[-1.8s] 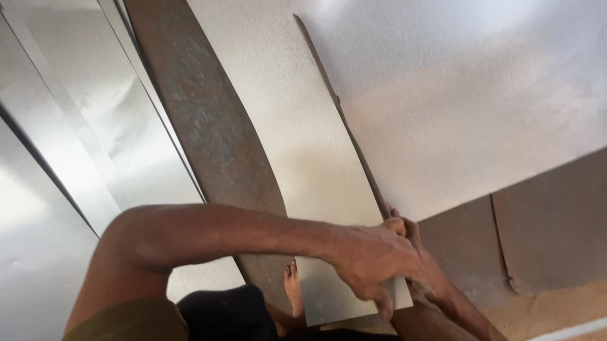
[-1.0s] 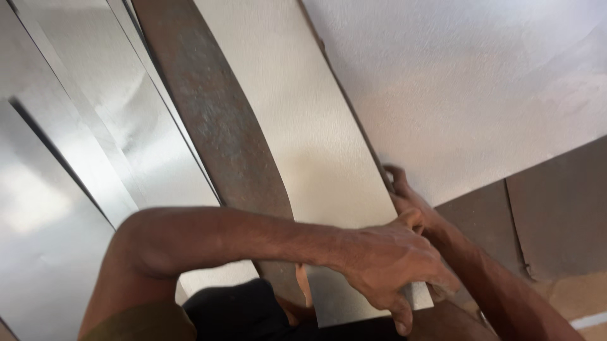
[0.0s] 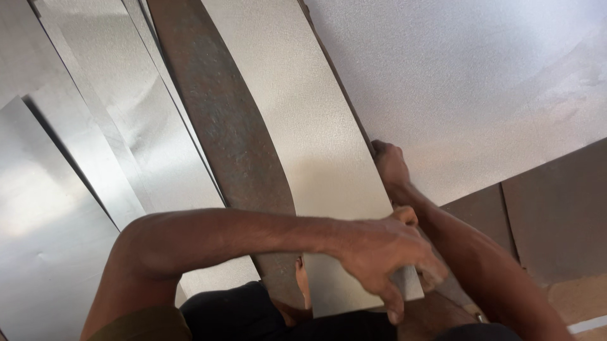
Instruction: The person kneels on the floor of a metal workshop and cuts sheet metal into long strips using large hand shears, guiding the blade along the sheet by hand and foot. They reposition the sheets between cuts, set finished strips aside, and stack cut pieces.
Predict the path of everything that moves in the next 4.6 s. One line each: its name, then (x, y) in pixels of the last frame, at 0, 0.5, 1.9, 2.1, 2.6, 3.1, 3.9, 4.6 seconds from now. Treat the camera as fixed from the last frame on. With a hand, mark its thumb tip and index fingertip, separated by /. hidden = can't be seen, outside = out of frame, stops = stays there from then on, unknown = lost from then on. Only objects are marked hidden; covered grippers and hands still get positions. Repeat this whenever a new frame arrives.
large metal hand shears: (345, 90) (330, 55) (326, 34) (345, 81) (368, 128) (360, 127) stops
long sheet metal strip: (311, 142) (307, 153) (200, 147) (200, 159) (176, 173) stops
left hand: (397, 331)/(431, 293) outside/(456, 317) (269, 294)/(260, 271) (255, 300)/(252, 288) (261, 331)/(268, 295) (345, 242)/(333, 233) (344, 255)/(340, 242) outside
right hand: (366, 153)/(368, 155) (344, 109)/(357, 99) (358, 130)/(373, 137) (373, 186)/(389, 190) (394, 229)/(412, 219) (392, 235)/(416, 209) (394, 242)/(419, 212) (400, 240)/(420, 231)

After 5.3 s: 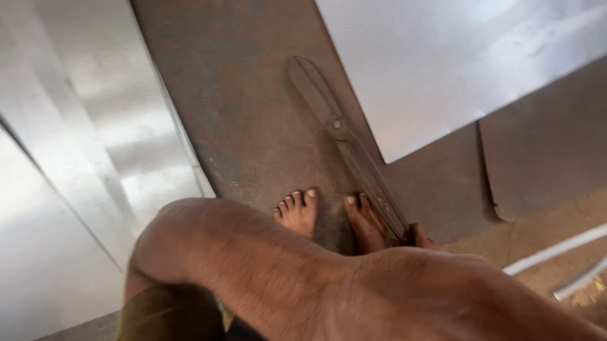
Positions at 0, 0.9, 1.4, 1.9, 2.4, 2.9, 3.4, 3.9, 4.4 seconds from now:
large metal hand shears: (348, 147) (323, 142) (323, 140) (364, 185) (390, 218) (378, 210) (380, 207) (377, 204) (371, 207)
large metal sheet: (441, 57) (399, 31) (403, 36) (404, 57) (349, 69) (344, 93) (349, 90) (356, 72) (360, 66)
left hand: (310, 193)/(295, 187) (382, 149)/(350, 137) (386, 146)/(346, 133) (364, 134)/(367, 124) (311, 135)/(306, 121) (305, 157)/(301, 143) (306, 156)/(302, 143) (306, 146)/(305, 135) (313, 146)/(310, 132)
right hand: (395, 239)/(410, 231) (388, 235)/(399, 221) (388, 234)/(399, 223) (365, 224)/(367, 207) (345, 216)/(341, 208) (338, 217)/(342, 216) (340, 217)/(341, 213) (342, 223)/(338, 213) (341, 233)/(332, 215)

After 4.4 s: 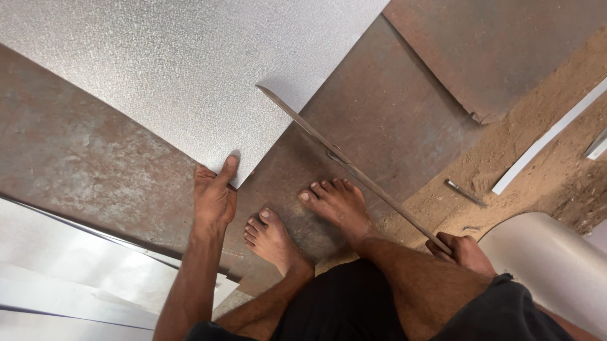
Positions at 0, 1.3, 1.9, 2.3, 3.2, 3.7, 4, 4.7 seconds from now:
large metal hand shears: (343, 161) (307, 124) (274, 95) (274, 99) (236, 66) (219, 51) (223, 48) (237, 36)
large metal sheet: (194, 66) (218, 24) outside stops
long sheet metal strip: hidden (161, 97) (138, 87) (137, 85) (95, 64) (85, 67) (85, 67) (30, 34)
left hand: (234, 158)/(225, 141) (259, 182)/(260, 170) (266, 192)/(264, 176) (269, 187)/(268, 177) (276, 189)/(282, 183) (326, 111)/(324, 85) (354, 69)/(311, 66) (327, 161)/(307, 138)
right hand: (326, 203)/(308, 192) (325, 204)/(307, 189) (374, 192)/(377, 167) (372, 190)/(389, 192) (340, 155)/(350, 146) (324, 148)/(346, 152) (329, 151)/(351, 156) (349, 150)/(351, 146)

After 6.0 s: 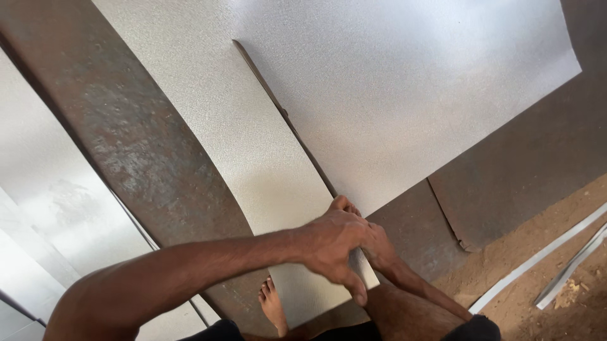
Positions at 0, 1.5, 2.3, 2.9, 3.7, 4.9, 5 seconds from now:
large metal hand shears: (294, 131) (262, 80) (245, 60) (227, 31) (318, 154) (302, 200) (304, 203)
large metal sheet: (398, 85) (398, 85) (398, 85) (398, 85) (398, 85) (398, 112) (404, 144)
long sheet metal strip: (237, 142) (232, 160) (202, 204) (179, 183) (102, 248) (137, 266) (137, 266)
left hand: (359, 314)/(379, 266) outside/(349, 294) outside/(355, 314) (309, 306)/(283, 275) (228, 340)/(219, 317) (358, 208)/(330, 194) (391, 235)/(376, 209)
right hand: (347, 231)/(339, 223) (293, 146)/(292, 149) (265, 110)/(271, 106) (251, 93)/(273, 114) (373, 248)/(370, 226) (380, 281)/(386, 270) (378, 281)/(385, 270)

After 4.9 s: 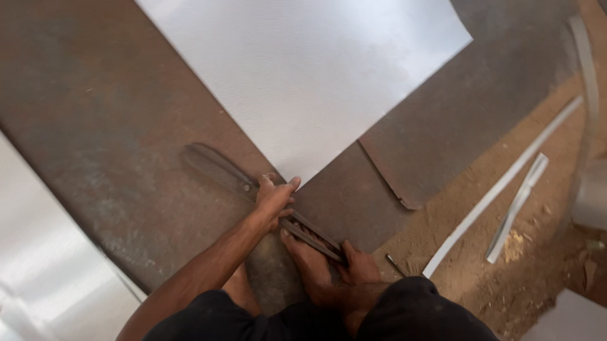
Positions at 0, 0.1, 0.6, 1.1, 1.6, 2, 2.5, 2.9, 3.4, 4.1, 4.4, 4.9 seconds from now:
large metal hand shears: (254, 193) (255, 195) (276, 197) (273, 201) (265, 196) (259, 196) (294, 221) (333, 246) (317, 226) (317, 222) (316, 230) (304, 210)
large metal sheet: (308, 71) (303, 82) (303, 82) (303, 82) (303, 82) (327, 94) (281, 114) (259, 124) (266, 142) (269, 117) (269, 112) (293, 104)
left hand: (298, 180)/(274, 175) (322, 190)/(310, 172) outside/(167, 316) (87, 304)/(116, 277) (300, 184)/(291, 169) (294, 173)/(266, 177) (233, 157)/(234, 147) (226, 178)/(221, 167) (232, 197)/(229, 187) (237, 191)/(232, 178) (237, 192)/(233, 180) (241, 207)/(239, 196)
right hand: (341, 266)/(346, 253) (338, 264)/(343, 252) (346, 266)/(355, 258) (348, 262)/(350, 251) (344, 265)/(348, 252) (340, 263)/(346, 253) (345, 269)/(346, 266) (296, 251)/(292, 242) (286, 249)/(296, 250) (288, 248)/(293, 244) (288, 256)/(293, 248) (290, 260)/(296, 256)

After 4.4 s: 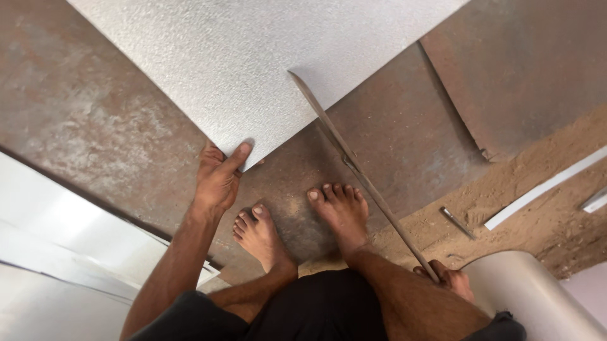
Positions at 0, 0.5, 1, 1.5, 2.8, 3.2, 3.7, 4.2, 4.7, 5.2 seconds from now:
large metal hand shears: (354, 167) (340, 141) (338, 123) (334, 114) (274, 43) (262, 27) (245, 22) (268, 12) outside outside
large metal sheet: (256, 57) (294, 35) outside stops
long sheet metal strip: hidden (196, 73) (182, 77) (156, 66) (125, 88) (72, 64) (72, 64) outside outside outside
left hand: (247, 146)/(240, 126) (256, 164)/(252, 147) (262, 174)/(260, 153) (269, 176)/(269, 161) (284, 190)/(285, 170) (278, 209)/(271, 200) (380, 75)/(344, 48) (313, 194)/(334, 154) (302, 245)/(368, 184) (300, 269)/(331, 202)
right hand: (320, 199)/(327, 187) (323, 203)/(330, 194) (330, 203)/(328, 197) (399, 222)/(411, 238) (352, 173)/(359, 148) (347, 143)/(359, 143) (344, 163)/(362, 163) (359, 159)/(355, 152) (330, 143)/(339, 107) (332, 122)/(327, 121)

